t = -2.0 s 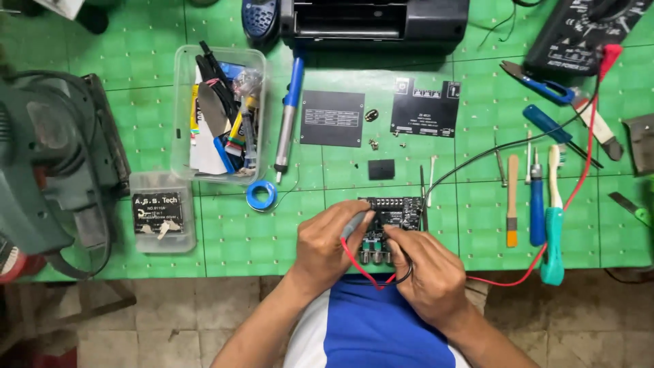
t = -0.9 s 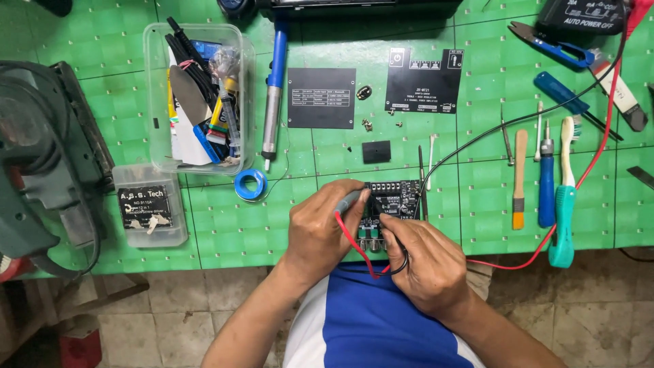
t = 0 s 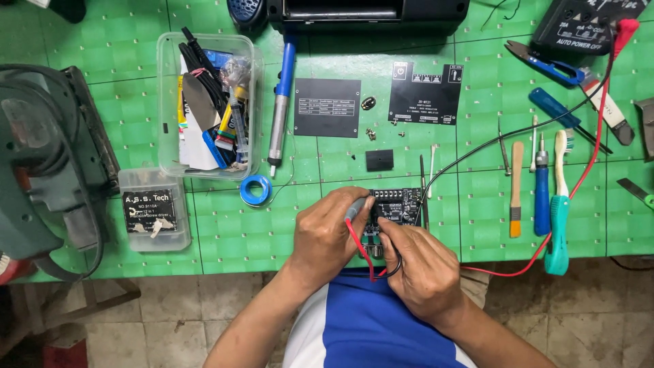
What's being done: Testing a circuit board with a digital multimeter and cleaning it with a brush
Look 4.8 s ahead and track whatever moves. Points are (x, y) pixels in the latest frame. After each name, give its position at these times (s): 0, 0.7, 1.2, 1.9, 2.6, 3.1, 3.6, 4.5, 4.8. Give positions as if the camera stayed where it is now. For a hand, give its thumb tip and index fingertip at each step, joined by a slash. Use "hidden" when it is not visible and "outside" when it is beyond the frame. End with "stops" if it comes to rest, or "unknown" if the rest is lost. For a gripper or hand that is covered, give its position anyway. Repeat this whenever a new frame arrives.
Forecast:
right hand: (383, 237)/(382, 221) (378, 235)/(377, 221) (376, 236)/(376, 220) (376, 236)/(374, 222) (377, 235)/(373, 220) (377, 230)/(376, 215) (384, 224)/(381, 210) (386, 218)/(382, 205) (384, 219)/(383, 206)

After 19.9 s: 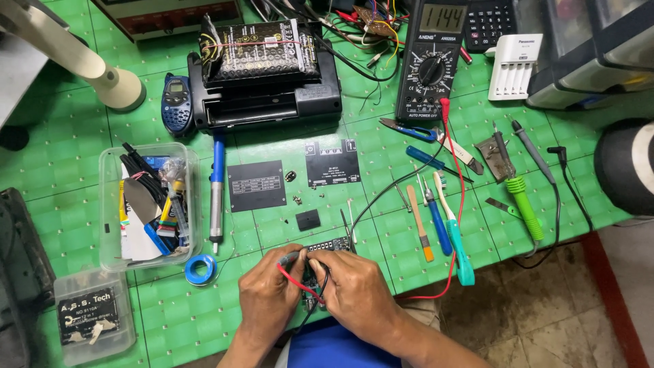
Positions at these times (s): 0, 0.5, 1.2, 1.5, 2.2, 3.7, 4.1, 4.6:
grey and red multimeter probe: (288, 259) (288, 259) (288, 259) (288, 260) (288, 260) (379, 289) (401, 257) (421, 220)
black multimeter probe: (315, 262) (315, 262) (315, 262) (316, 263) (315, 262) (431, 258) (436, 246) (440, 213)
left hand: (305, 253)/(302, 253) (304, 252)/(302, 252) (305, 253)/(301, 252) (304, 253)/(302, 253) (303, 253)/(301, 252) (377, 296)/(384, 269) (396, 270)/(406, 237) (378, 289)/(392, 262)
right hand: (314, 264)/(309, 255) (315, 263)/(308, 255) (315, 264)/(308, 256) (314, 263)/(309, 256) (314, 265)/(308, 255) (431, 319)/(413, 271) (411, 290)/(426, 248) (426, 250)/(432, 218)

